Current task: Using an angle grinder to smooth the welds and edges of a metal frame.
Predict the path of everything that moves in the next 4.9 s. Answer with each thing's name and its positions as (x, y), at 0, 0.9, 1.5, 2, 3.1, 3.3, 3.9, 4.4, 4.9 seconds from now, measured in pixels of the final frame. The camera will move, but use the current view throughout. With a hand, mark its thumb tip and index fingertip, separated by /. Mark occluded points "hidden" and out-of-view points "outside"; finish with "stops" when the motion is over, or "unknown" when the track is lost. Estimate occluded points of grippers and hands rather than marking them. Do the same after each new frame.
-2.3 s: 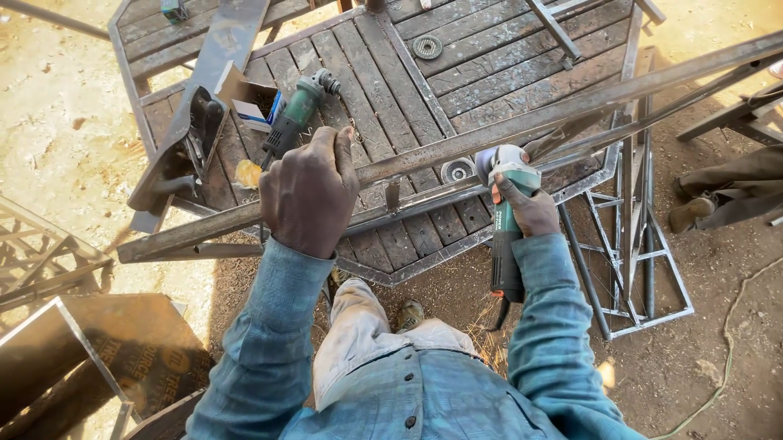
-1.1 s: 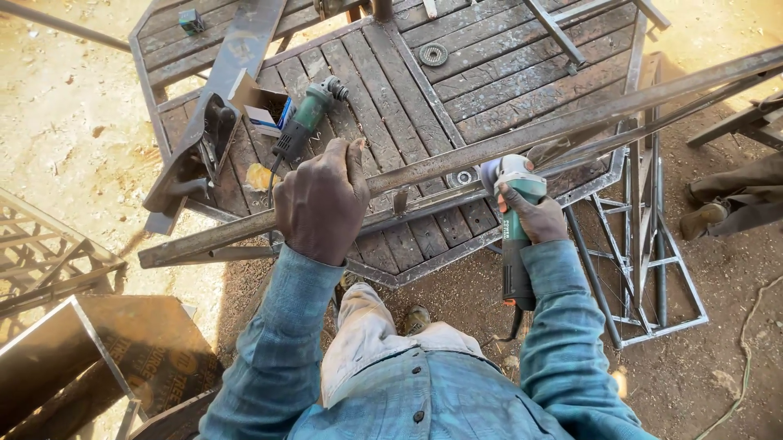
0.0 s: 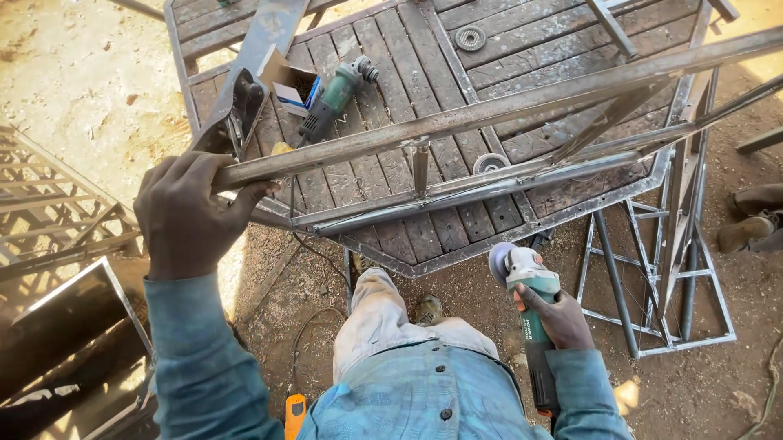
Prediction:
welded metal frame: (520, 104) (530, 78) (537, 70) (529, 81) (500, 107) (507, 112) (523, 125) (534, 121) (534, 114)
teal and silver angle grinder with sanding disc: (535, 318) (535, 334) (534, 334) (477, 292) (419, 265) (414, 267) (410, 262) (403, 267) (429, 246)
left hand: (276, 182)/(235, 165) (327, 177)/(279, 178) (343, 185)/(300, 193) (320, 194)/(332, 205) (330, 234)/(348, 226) (334, 237)/(354, 228) (343, 239)/(363, 232) (346, 235)/(365, 230) (343, 229)/(363, 224)
right hand: (514, 287)/(522, 298) (518, 300)/(533, 317) (518, 306)/(525, 314) (438, 284)/(466, 276) (394, 291)/(433, 256) (389, 297)/(424, 259) (400, 290)/(421, 246) (393, 296)/(413, 252) (414, 272)/(441, 234)

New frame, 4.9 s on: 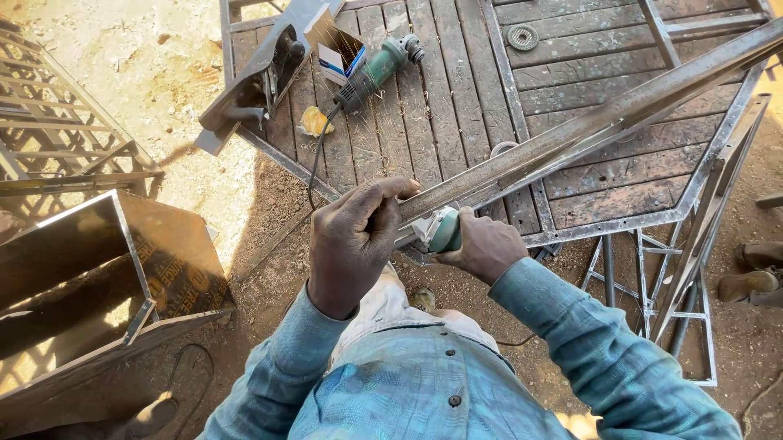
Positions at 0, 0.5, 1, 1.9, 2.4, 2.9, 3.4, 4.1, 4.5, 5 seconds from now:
welded metal frame: (624, 106) (630, 107) (637, 104) (643, 104) (639, 106) (636, 107) (634, 105) (630, 105) (632, 99) (623, 104)
teal and silver angle grinder with sanding disc: (451, 235) (421, 247) (425, 247) (423, 245) (435, 245) (468, 242) (442, 255) (501, 251) (483, 257) (482, 258)
right hand: (432, 257)/(465, 225) (403, 271)/(432, 234) (404, 269)/(437, 239) (401, 266)/(435, 238) (412, 265)/(447, 239) (438, 255)/(478, 240) (412, 269)/(448, 256) (473, 215)/(490, 227) (460, 226)/(474, 237) (458, 228)/(471, 239)

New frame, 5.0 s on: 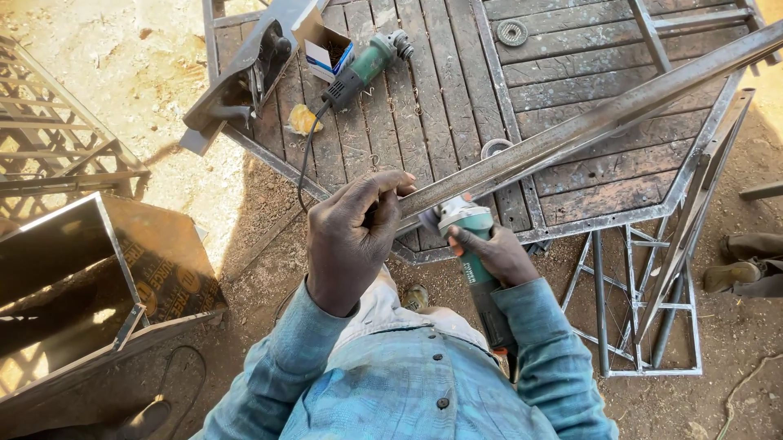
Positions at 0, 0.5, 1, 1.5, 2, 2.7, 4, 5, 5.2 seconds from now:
welded metal frame: (618, 108) (621, 104) (615, 98) (615, 102) (612, 102) (615, 96) (608, 95) (617, 91) (619, 106)
teal and silver angle grinder with sanding disc: (476, 258) (499, 241) (501, 246) (448, 268) (485, 246) (474, 247) (522, 303) (531, 351) (532, 354)
left hand: (391, 188)/(409, 186) (393, 186)/(411, 184) (391, 182)/(411, 178) (393, 178)/(413, 174) (392, 181)/(412, 175) (391, 173)/(410, 166) (394, 161)/(411, 149) (475, 134)/(482, 111) (465, 153)/(469, 119)
right hand: (452, 228)/(465, 239) (475, 201)/(488, 219) (474, 209)/(493, 223) (404, 244)/(422, 251) (457, 208)/(479, 222) (450, 212)/(465, 223) (494, 272)/(512, 283) (521, 320)/(528, 326) (523, 322)/(529, 330)

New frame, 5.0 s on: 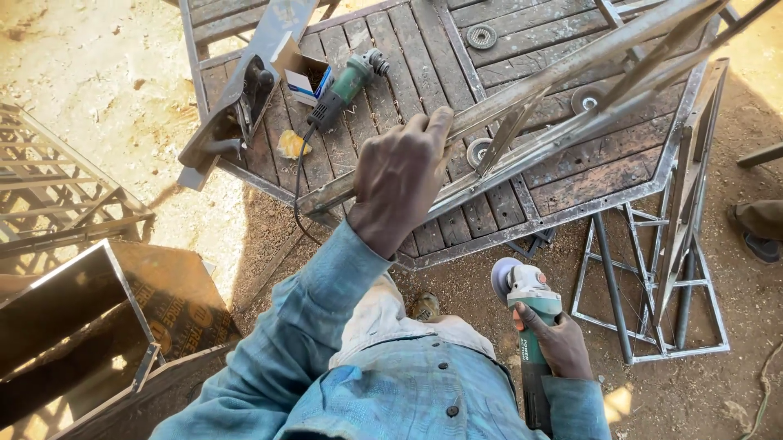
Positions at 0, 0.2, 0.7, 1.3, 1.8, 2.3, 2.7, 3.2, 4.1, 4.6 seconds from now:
welded metal frame: (563, 73) (568, 87) (576, 165) (537, 140) (539, 158) (477, 160) (449, 161) (456, 159) (434, 165) (442, 155)
teal and silver angle grinder with sanding disc: (535, 339) (537, 340) (547, 354) (564, 365) (563, 343) (560, 366) (565, 337) (581, 253) (575, 226) (569, 216)
left hand: (440, 132)/(443, 110) (435, 151)/(432, 119) (411, 172)/(417, 149) (309, 173)/(321, 145) (471, 190)/(461, 131) (386, 155)/(373, 161) (354, 168)/(354, 149) (347, 165)/(350, 157) (367, 182)/(361, 156) (361, 147)/(362, 149)
right hand: (520, 308)/(530, 314) (522, 310)/(531, 318) (537, 324)/(546, 333) (553, 332)/(561, 342) (549, 312)/(561, 320) (548, 337)/(560, 348) (544, 309)/(560, 309) (539, 240)/(583, 243) (536, 224)/(583, 220) (535, 222)/(571, 212)

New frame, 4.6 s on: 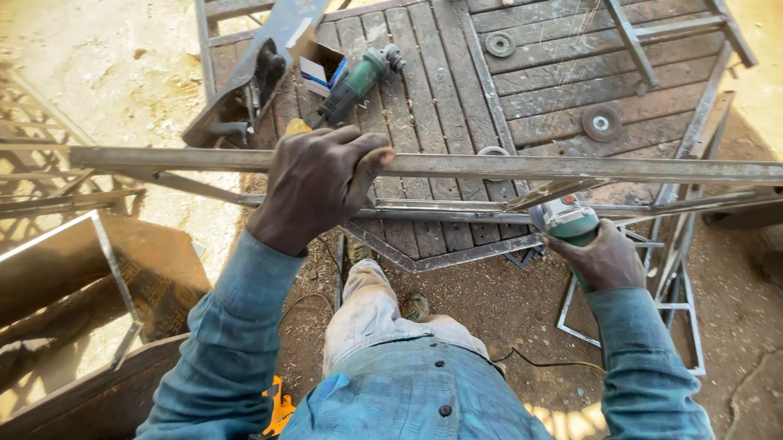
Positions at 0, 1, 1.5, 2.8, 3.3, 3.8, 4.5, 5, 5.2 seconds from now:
welded metal frame: (471, 166) (471, 150) (473, 155) (470, 169) (469, 173) (467, 189) stops
teal and silver angle grinder with sanding disc: (577, 236) (595, 235) (599, 239) (580, 240) (598, 268) (627, 275) (597, 275) (598, 273) (622, 270)
left hand: (390, 149)/(387, 151) (378, 119)/(384, 114) (383, 132)/(376, 144) (383, 144)/(364, 172) (383, 148)/(366, 173) (384, 153)/(361, 183) (388, 153)/(365, 182) (392, 160)/(363, 189) (390, 155)/(369, 184)
right hand: (544, 238)/(579, 232) (562, 235)/(595, 229) (564, 235)/(604, 230) (543, 239)/(589, 238) (567, 252)/(595, 259) (622, 241)/(631, 258) (598, 239)/(598, 248) (602, 229)/(597, 251) (631, 232)/(625, 249)

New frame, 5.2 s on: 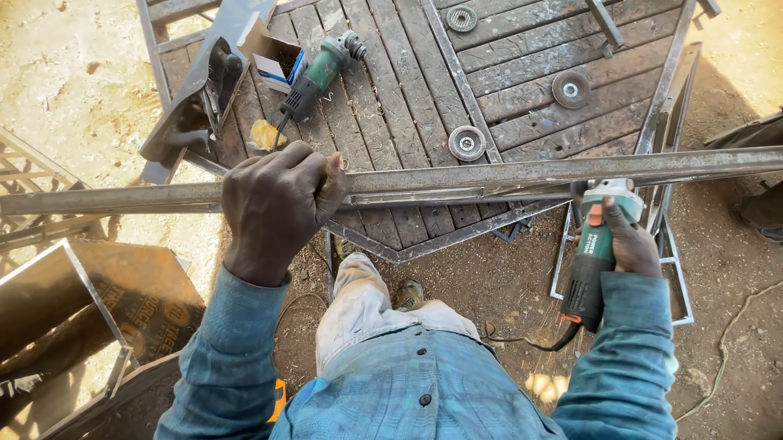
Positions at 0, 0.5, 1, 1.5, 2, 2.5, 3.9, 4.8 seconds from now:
welded metal frame: (428, 181) (429, 180) (437, 177) (432, 182) (437, 179) (434, 162) (463, 171) (449, 175)
teal and silver angle grinder with sanding disc: (599, 238) (607, 237) (544, 247) (598, 237) (613, 227) (535, 301) (561, 372) (559, 407)
left hand: (339, 154)/(322, 186) (341, 153)/(323, 184) (338, 149)/(319, 182) (340, 156)/(318, 188) (344, 151)/(322, 185) (341, 144)/(315, 181) (353, 181)/(318, 179) (339, 171)/(321, 195)
right hand: (604, 199)/(601, 217) (616, 194)/(606, 212) (544, 215)/(541, 218) (608, 198)/(608, 211) (624, 182)/(616, 201) (513, 270)/(524, 295) (565, 344)/(572, 345) (566, 380)/(583, 361)

